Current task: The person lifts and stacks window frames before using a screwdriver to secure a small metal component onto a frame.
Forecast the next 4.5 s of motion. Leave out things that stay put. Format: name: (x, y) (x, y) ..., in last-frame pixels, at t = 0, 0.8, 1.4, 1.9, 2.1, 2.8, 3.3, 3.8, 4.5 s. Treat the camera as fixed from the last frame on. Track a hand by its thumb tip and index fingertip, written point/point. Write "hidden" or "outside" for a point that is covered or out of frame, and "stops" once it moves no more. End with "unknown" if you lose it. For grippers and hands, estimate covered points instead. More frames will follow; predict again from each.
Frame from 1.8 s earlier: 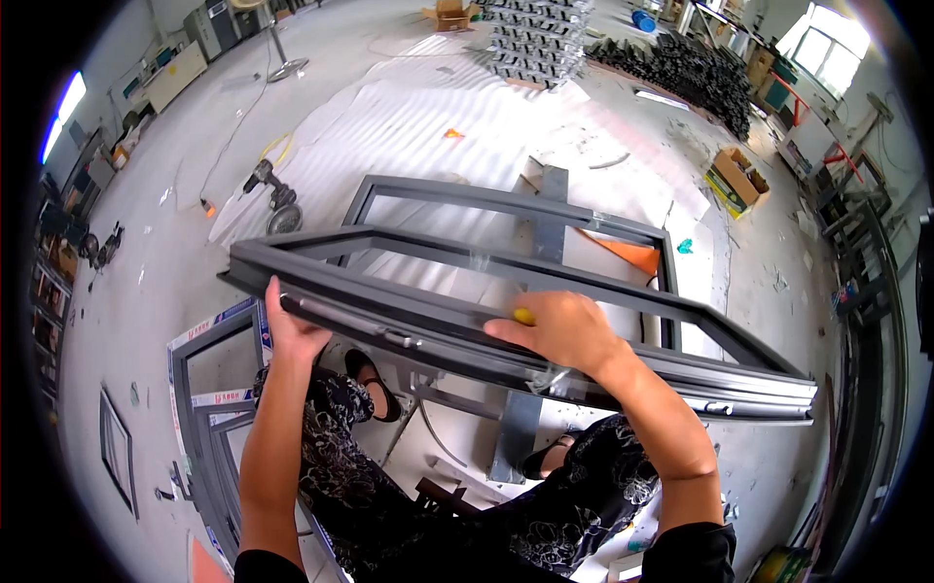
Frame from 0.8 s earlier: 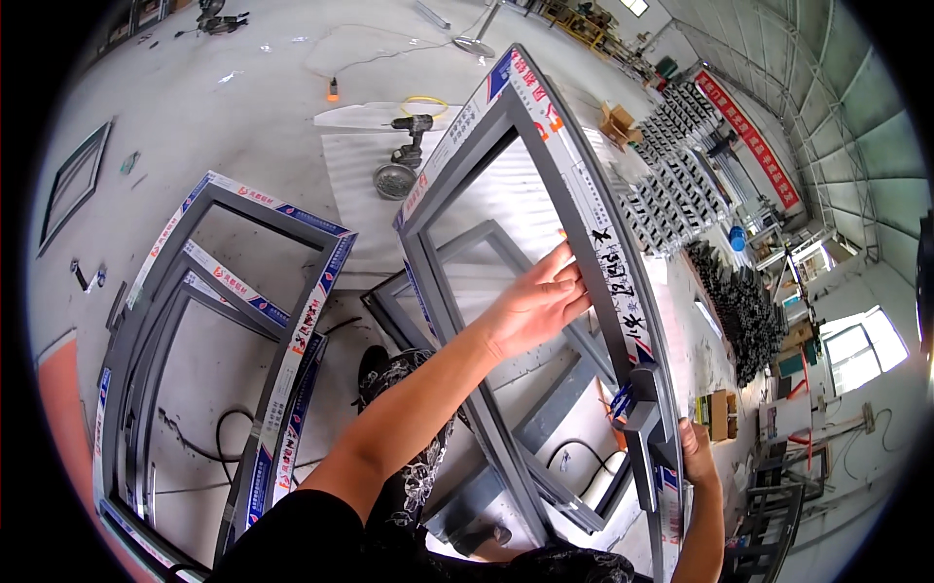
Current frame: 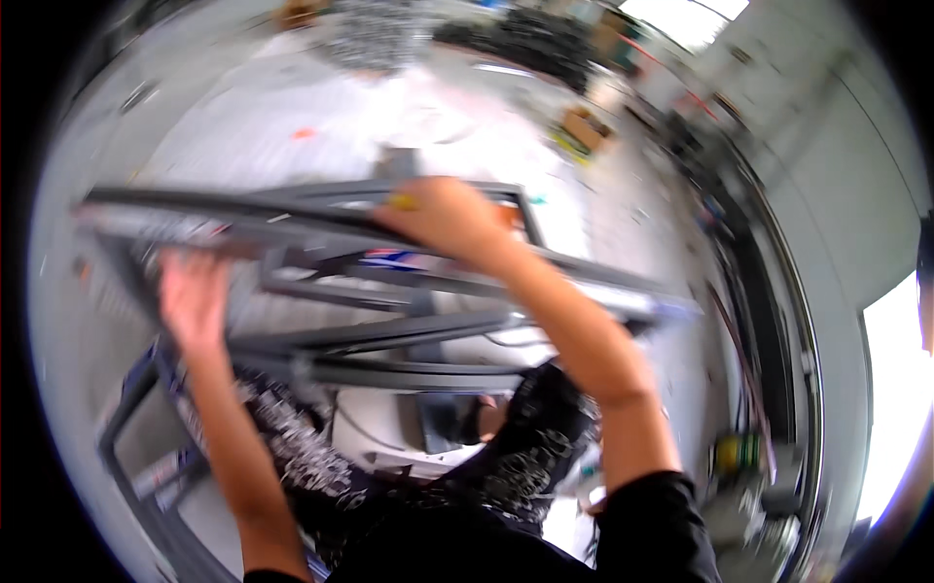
gray window frame with printed tape and handle: (372, 284) (467, 292) (462, 303) (443, 332) (424, 343) (490, 387) (473, 338) (521, 364) (422, 241)
yellow-handled screwdriver: (401, 201) (335, 192) hidden hidden hidden hidden (670, 400) (696, 372) (818, 209)
left hand: (167, 272)/(173, 253) (218, 223)/(224, 212) (456, 375)/(445, 375) (445, 351)/(429, 352) unknown
right hand: (384, 218)/(398, 214) (323, 215)/(329, 215) (215, 207)/(219, 203) (233, 346)/(234, 335) (215, 434)/(214, 425) outside (655, 391)/(670, 388) (675, 359)/(699, 360) (787, 183)/(814, 191)

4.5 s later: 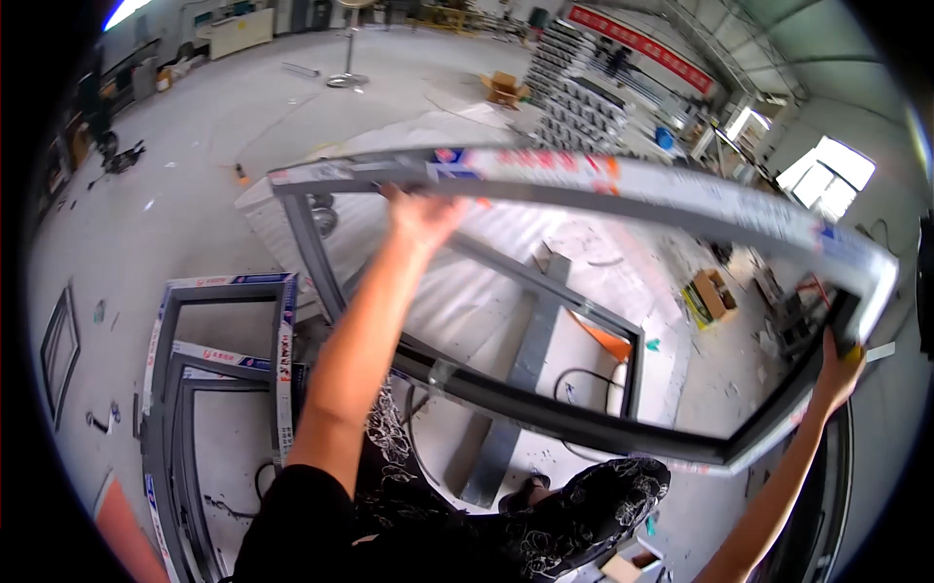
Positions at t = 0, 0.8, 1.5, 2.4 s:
gray window frame with printed tape and handle: (569, 299) (721, 267) (770, 363) (747, 281)
yellow-handled screwdriver: (857, 354) (818, 29) hidden (874, 133)
left hand: (382, 176)/(445, 155) (620, 452)/(669, 408) (689, 444)/(732, 431) (650, 338)/(694, 281)
right hand: (833, 331)/(857, 340) (787, 56)/(812, 55) (897, 149)/(872, 141) (881, 202)/(827, 153)

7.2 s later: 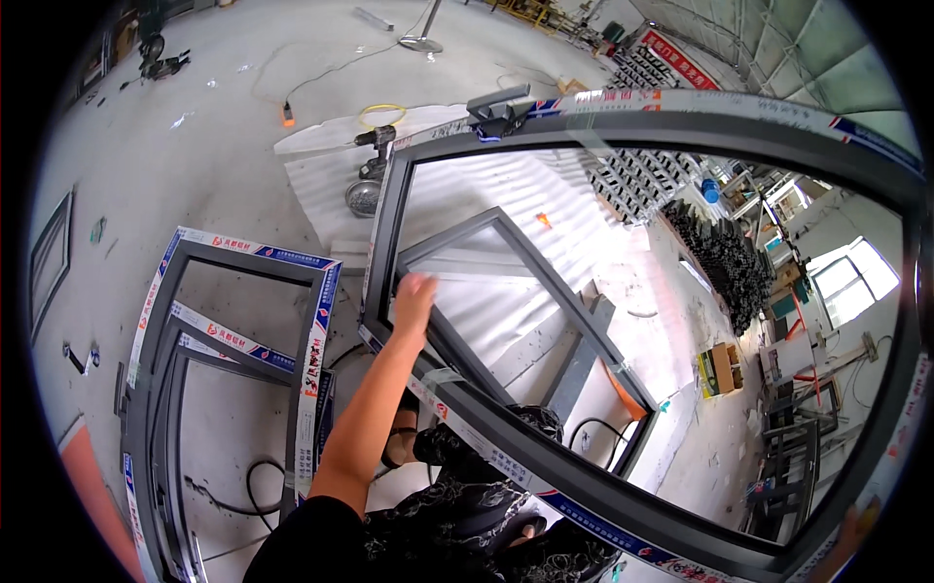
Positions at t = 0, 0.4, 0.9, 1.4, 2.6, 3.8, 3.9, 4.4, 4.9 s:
gray window frame with printed tape and handle: (620, 328) (676, 369) (707, 412) (657, 366) hidden (199, 473) (204, 480) (240, 489) (278, 489)
yellow-handled screwdriver: hidden (813, 568) hidden hidden (526, 273) (415, 337) (409, 338) (365, 353) (310, 350)
left hand: (432, 281)/(430, 278) (558, 142)/(586, 175) (614, 168)/(649, 177) (841, 212)/(781, 195) unknown
right hand: (853, 513)/(865, 498) (802, 557)/(811, 552) outside outside (500, 277)/(501, 272) (395, 345)/(407, 347) (391, 345)/(404, 348) (355, 359)/(364, 347) (304, 361)/(315, 350)

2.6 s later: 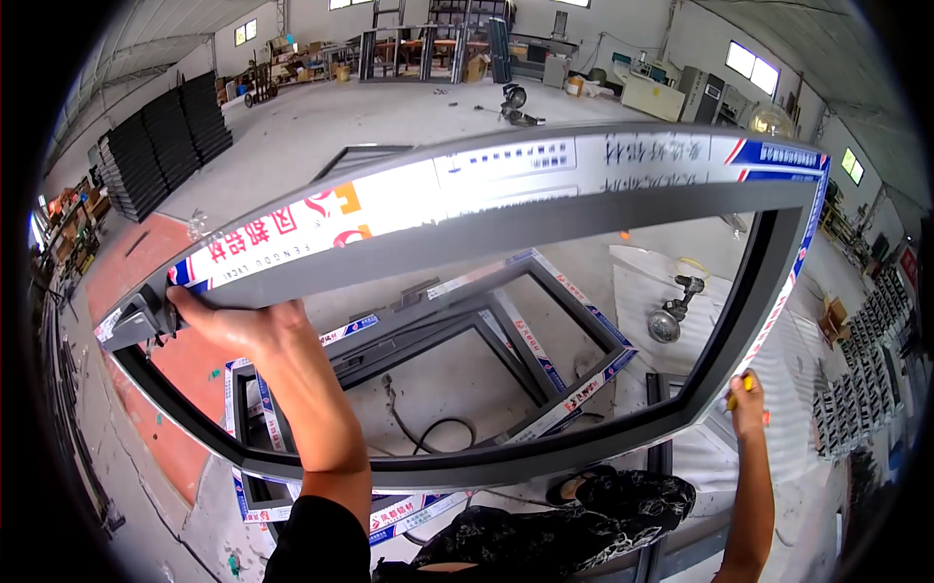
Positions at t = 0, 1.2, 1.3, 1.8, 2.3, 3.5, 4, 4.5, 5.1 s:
gray window frame with printed tape and handle: (482, 328) (453, 366) (448, 372) (447, 405) (525, 405) hidden hidden hidden hidden
plain dark gray window frame: (700, 488) (700, 488) (700, 488) (700, 488) (700, 488) (676, 525) (660, 526) (659, 518) (668, 533)
yellow-handled screwdriver: (747, 383) (649, 416) (645, 415) (610, 406) (610, 360) outside outside (644, 577) outside
left hand: (174, 289)/(197, 234) (362, 256)/(374, 259) (356, 268)/(369, 267) (341, 322)/(354, 333) (453, 346)/(461, 348) (714, 491)/(714, 487) (643, 497)/(662, 489) (613, 451)/(600, 454) (636, 466)/(631, 486)
right hand: (734, 378)/(735, 378) (634, 412)/(638, 421) (632, 411)/(635, 420) (602, 404)/(611, 403) (603, 361)/(611, 363) outside outside (626, 579)/(646, 575) outside

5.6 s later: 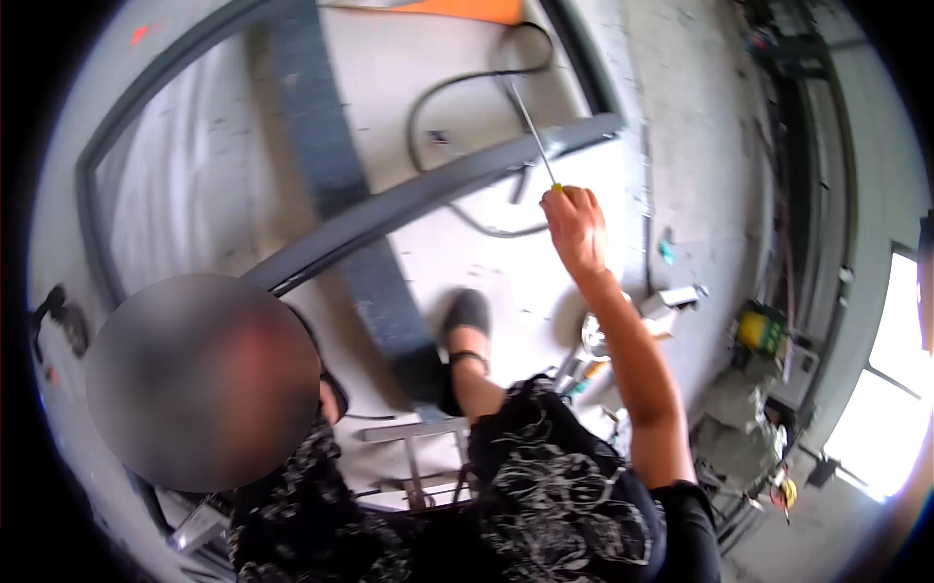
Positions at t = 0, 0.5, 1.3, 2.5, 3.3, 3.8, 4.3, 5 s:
plain dark gray window frame: (328, 138) (367, 110) (393, 129) stops
yellow-handled screwdriver: (552, 178) (632, 340) (517, 283) (600, 315) (559, 328) (595, 301) stops
steel bowl of small parts: (598, 332) (617, 328) (529, 260) stops
left hand: (218, 325)/(253, 305) (248, 303)/(267, 307) (415, 301)/(412, 302) (525, 261)/(529, 261) (517, 279)/(519, 275) (530, 278)/(534, 284) (524, 295)/(521, 296) (513, 277)/(515, 279)
right hand: (552, 206)/(551, 201) (619, 341)/(620, 337) (494, 301)/(498, 293) (580, 322)/(584, 315) (545, 340)/(554, 326) (543, 299)/(548, 287) (524, 307)/(528, 306) (546, 284)/(548, 297)

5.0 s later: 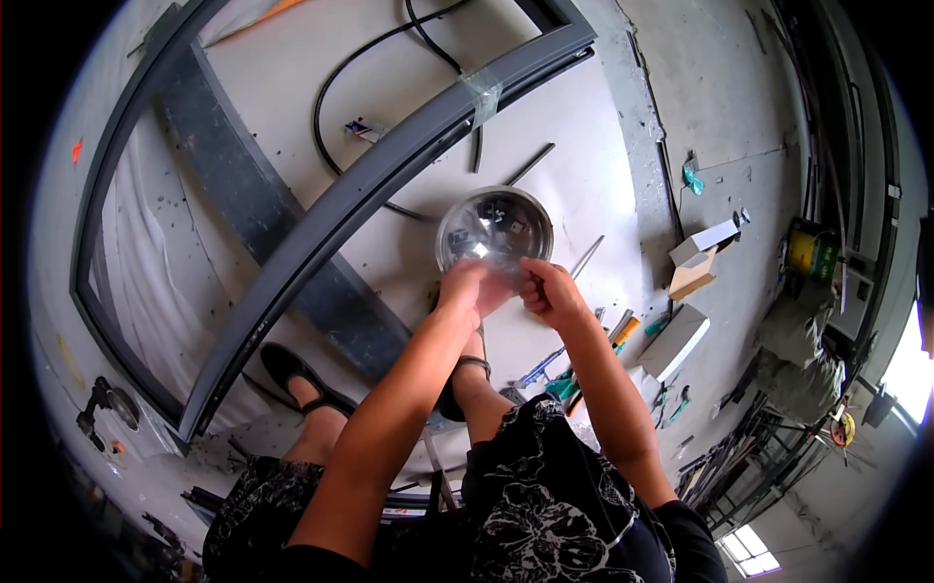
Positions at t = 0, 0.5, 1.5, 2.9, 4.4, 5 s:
yellow-handled screwdriver: (578, 270) (578, 270) (612, 292) (586, 332) (620, 279) (621, 277)
small clear plastic bag of screws: (505, 271) (501, 271) (492, 247) (487, 260) hidden hidden
left hand: (485, 261)/(489, 263) (486, 266)/(485, 267) (488, 247)/(486, 243) (414, 290)/(424, 292) (496, 242)/(497, 241) (498, 235)/(500, 233)
right hand: (525, 260)/(530, 276) (513, 254)/(510, 268) (599, 300)/(612, 284) (562, 333)/(562, 324) (644, 285)/(624, 265) (627, 286)/(622, 265)

